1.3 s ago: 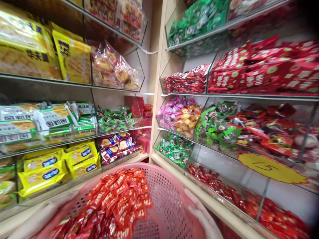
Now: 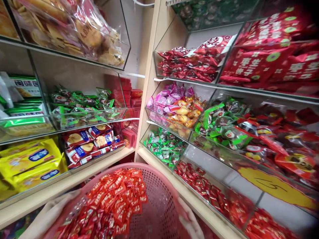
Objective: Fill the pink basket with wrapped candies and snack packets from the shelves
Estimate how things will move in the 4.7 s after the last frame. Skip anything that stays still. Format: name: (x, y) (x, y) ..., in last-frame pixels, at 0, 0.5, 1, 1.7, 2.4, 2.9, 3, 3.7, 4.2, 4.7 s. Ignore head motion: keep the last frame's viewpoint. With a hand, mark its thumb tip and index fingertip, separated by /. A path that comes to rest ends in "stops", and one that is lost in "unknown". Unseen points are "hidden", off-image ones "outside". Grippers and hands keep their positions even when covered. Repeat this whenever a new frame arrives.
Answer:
pink perforated basket: (125, 207) (123, 205) (118, 215) (124, 210) (121, 223) (116, 232) (116, 234) (119, 223) (116, 229) (114, 233)
green wrapped candy: hidden hidden hidden hidden (177, 146) (138, 206) (135, 223) outside outside outside
green wrapped candy: hidden hidden hidden hidden hidden hidden hidden hidden (172, 159) (138, 213)
right hand: (183, 212)/(179, 198) (179, 209)/(175, 198) (178, 217)/(175, 203) (175, 215)/(173, 202) (178, 148)/(176, 146) (144, 197)/(141, 203) (140, 215)/(137, 219) (159, 169)/(160, 168) (176, 154)/(176, 154) (142, 212)/(140, 203)

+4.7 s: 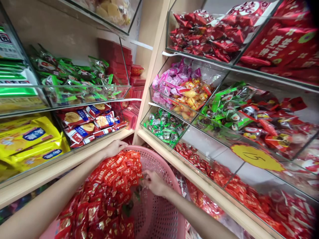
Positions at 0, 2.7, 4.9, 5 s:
pink perforated basket: (122, 198) (118, 204) stops
right hand: (144, 181)/(141, 175) (132, 203)/(130, 204) unknown

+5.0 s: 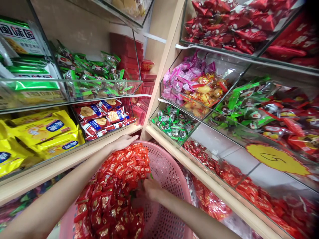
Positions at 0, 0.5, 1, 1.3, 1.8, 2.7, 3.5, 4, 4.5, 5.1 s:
pink perforated basket: (128, 194) (129, 194) (131, 186) (134, 184) (132, 190) (135, 184) (134, 184) (134, 185) (134, 180) (135, 179)
green wrapped candy: hidden hidden hidden hidden (175, 128) (153, 169) (152, 170) hidden hidden hidden
green wrapped candy: hidden hidden hidden hidden hidden hidden (181, 133) (153, 164) (150, 167) (153, 169)
right hand: (140, 196)/(143, 194) (153, 187)/(153, 178) (152, 185)/(149, 179) (171, 139)/(171, 138) (176, 131)/(178, 127) (153, 162)/(156, 157) (181, 132)/(183, 134) (155, 165)/(157, 162) (154, 168)/(153, 164) (172, 132)/(170, 129)

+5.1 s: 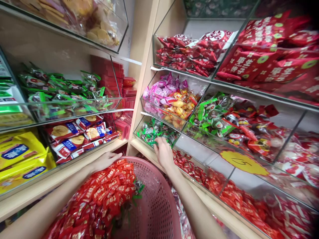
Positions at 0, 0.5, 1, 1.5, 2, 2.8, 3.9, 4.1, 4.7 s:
pink perforated basket: (118, 204) (117, 208) (116, 210) (117, 203) (117, 203) (115, 211) (114, 216) (114, 216) (116, 211)
green wrapped candy: hidden (160, 142) (136, 192) (136, 194) (137, 194) (136, 198) hidden hidden hidden
green wrapped candy: hidden hidden hidden hidden (155, 142) (139, 172) (138, 186) stops
right hand: (156, 145)/(154, 142) (158, 141)/(158, 142) (141, 194)/(137, 190) (140, 190)/(141, 193) (155, 142)/(157, 140) (143, 170)/(144, 169) (133, 204)/(137, 209) (133, 197)/(138, 208) (153, 150)/(153, 151)

